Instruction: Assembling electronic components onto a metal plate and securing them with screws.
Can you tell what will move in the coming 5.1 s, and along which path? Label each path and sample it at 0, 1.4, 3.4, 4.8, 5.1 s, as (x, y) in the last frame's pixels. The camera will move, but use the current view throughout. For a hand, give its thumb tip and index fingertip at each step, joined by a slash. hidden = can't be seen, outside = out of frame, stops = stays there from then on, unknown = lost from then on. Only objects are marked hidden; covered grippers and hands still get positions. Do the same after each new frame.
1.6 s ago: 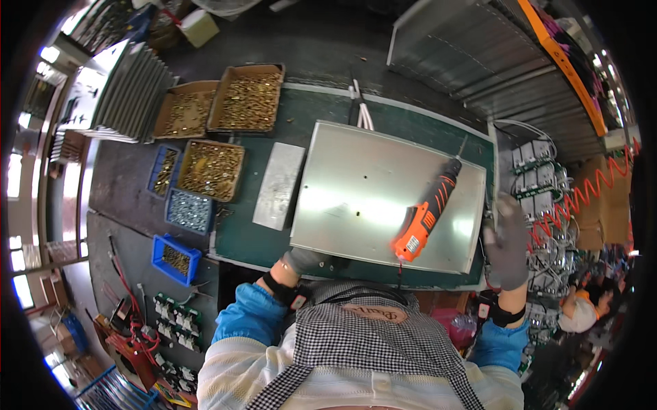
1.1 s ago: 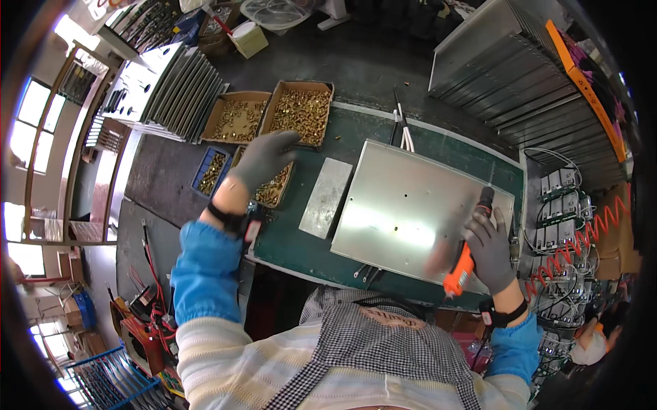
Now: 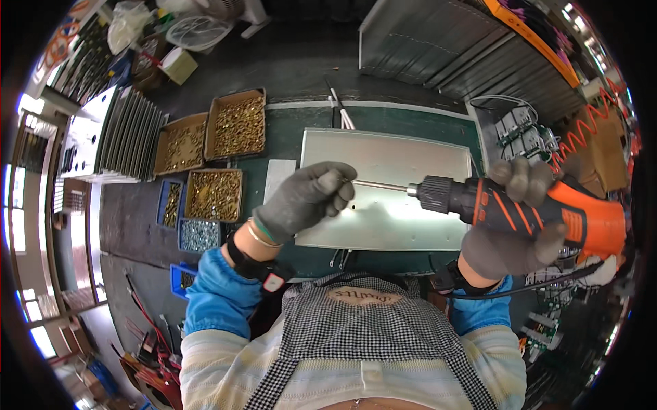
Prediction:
orange electric screwdriver: (524, 210) (472, 141) (442, 140) (389, 143) (396, 136)
large metal plate: (388, 193) (373, 184) (366, 190) stops
brass screw: (353, 181) (359, 157) (355, 175) hidden hidden
left hand: (333, 171)/(352, 175) (355, 218)/(352, 201) (360, 214)/(369, 199) (214, 172)/(211, 166) (238, 137)/(236, 138)
right hand: (561, 247)/(570, 148) (484, 124)/(476, 109) (432, 137)/(440, 94) (352, 184)/(353, 118) (357, 182)/(359, 114)

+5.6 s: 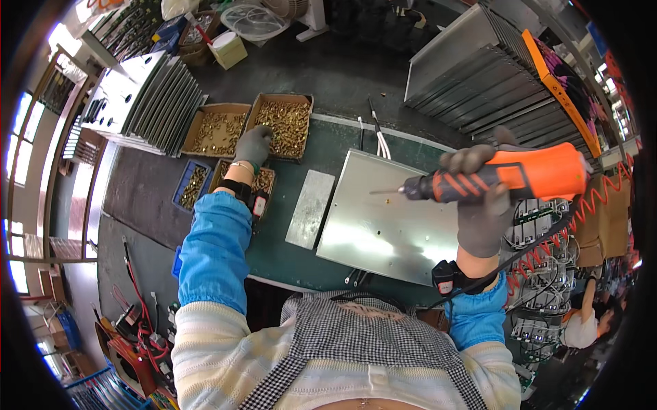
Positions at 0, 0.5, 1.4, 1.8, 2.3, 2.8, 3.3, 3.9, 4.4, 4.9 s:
orange electric screwdriver: (498, 178) (501, 206) (498, 225) (489, 226) (484, 217) (440, 206) (443, 212) (443, 204) (443, 198) (436, 197)
brass screw: hidden (360, 206) (396, 237) (389, 242) (386, 236) (381, 242) (375, 249) (376, 248) (377, 250) (382, 252)
left hand: (268, 137)/(269, 132) (365, 218)/(369, 204) (356, 285)/(355, 261) (367, 258)/(371, 245) (352, 260)/(360, 252) (359, 264)/(360, 255) (237, 237)/(228, 231) (219, 216)/(218, 214) (230, 238)/(234, 226) (338, 255)/(340, 243)
right hand: (499, 194)/(493, 128) (527, 207)/(515, 152) (498, 219)/(506, 185) (484, 222)/(495, 186) (489, 212)/(488, 181) (397, 236)/(407, 187) (406, 233)/(415, 169) (410, 226)/(418, 168) (414, 220)/(420, 163) (396, 228)/(401, 178)

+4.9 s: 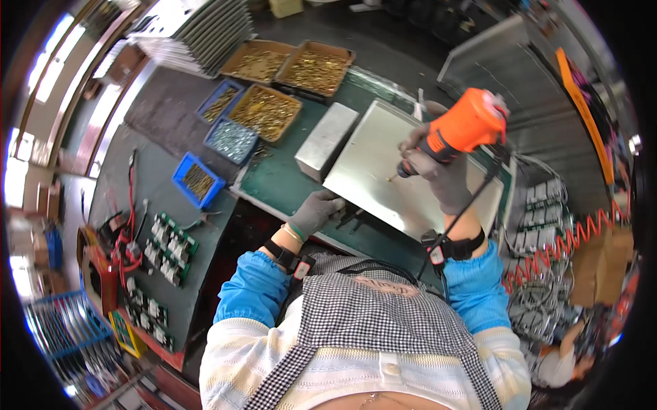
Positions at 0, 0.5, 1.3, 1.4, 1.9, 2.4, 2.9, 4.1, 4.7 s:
orange electric screwdriver: (452, 135) (461, 138) (461, 140) (463, 141) (462, 137) (445, 133) (431, 102) (449, 147) (450, 140)
left hand: (341, 202)/(346, 192) (371, 193)/(375, 180) unknown
right hand: (409, 155)/(421, 113) (416, 149)/(425, 123) (421, 144)/(427, 140) (422, 144)/(431, 136) (423, 143)/(429, 141) (411, 146)/(420, 140) (399, 129)/(412, 110) (399, 158)/(426, 120) (403, 155)/(419, 129)

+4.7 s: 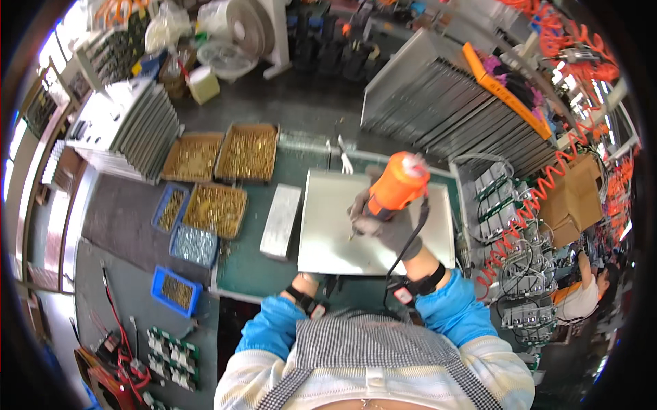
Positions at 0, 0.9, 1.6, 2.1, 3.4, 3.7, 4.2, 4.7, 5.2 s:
orange electric screwdriver: (390, 193) (414, 200) (422, 174) (390, 148) (398, 150) (396, 149) (387, 152) (396, 151) (417, 165)
right hand: (354, 222)/(360, 193) (380, 224)/(379, 167) (398, 176)/(415, 142) (367, 169)/(367, 125) (372, 169)/(386, 131) (367, 170)/(377, 133) (360, 173)/(370, 138) (374, 168)/(381, 134) (400, 184)/(388, 132)

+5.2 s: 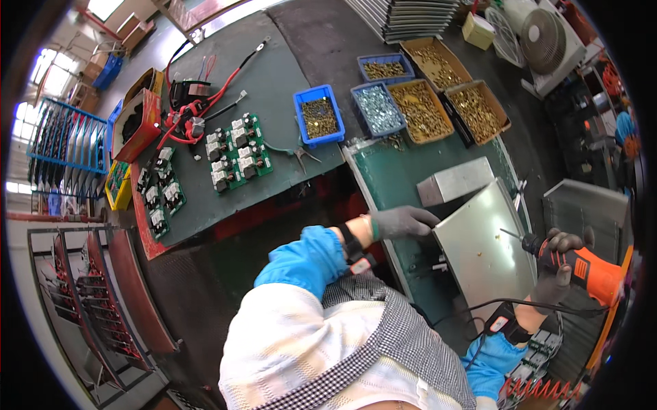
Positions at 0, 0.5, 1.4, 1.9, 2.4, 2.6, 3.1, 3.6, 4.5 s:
orange electric screwdriver: (577, 265) (554, 292) (556, 247) (562, 246) (590, 238) (592, 234) (593, 230) (580, 238) (562, 245)
green-handled pliers: (296, 154) (296, 154) (297, 177) (400, 234) (466, 252) (473, 250) (491, 244) (490, 246) (457, 282)
left hand: (430, 233)/(438, 227) (276, 152)/(274, 136) (273, 190)/(286, 171) (382, 262)/(395, 248) (431, 281)/(438, 263) (456, 275)/(461, 260) (471, 273)/(472, 248) (471, 280)/(475, 264) (451, 290)/(456, 259)
right hand: (563, 262)/(585, 226) (552, 283)/(572, 263) (536, 247)/(559, 215) (554, 236)/(561, 224) (590, 225)/(587, 219) (596, 219)/(593, 210) (597, 216)/(587, 207) (586, 226)/(576, 215) (554, 236)/(570, 214)

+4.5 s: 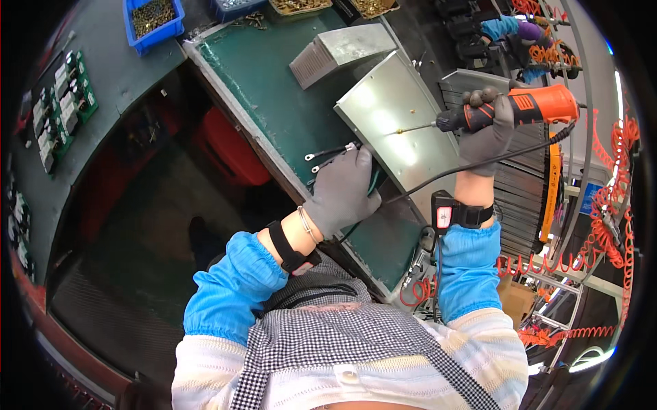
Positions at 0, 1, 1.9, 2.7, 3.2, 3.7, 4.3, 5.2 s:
orange electric screwdriver: (508, 110) (508, 105) (520, 111) (511, 104) (542, 134) (538, 258) (506, 290) (521, 240)
green-handled pliers: (372, 176) (368, 176) (354, 174) (348, 172) (305, 142) (305, 111) (303, 127) (303, 127)
brass screw: (399, 131) (396, 130) (407, 131) (397, 131) (395, 130) (395, 130) (385, 107) (358, 56)
left hand: (371, 187)/(367, 146) (370, 185)/(367, 145) (362, 187)/(355, 146) (357, 186)/(350, 154) (303, 159)/(310, 114) (301, 104)/(313, 72) (375, 121)/(378, 114) (343, 52)/(345, 55)
right hand: (500, 97)/(507, 80) (493, 96)/(489, 89) (547, 118)/(519, 71) (508, 86)/(515, 77) (549, 120)/(555, 112) (555, 264)/(559, 244) (517, 304)/(524, 283) (541, 249)/(540, 222)

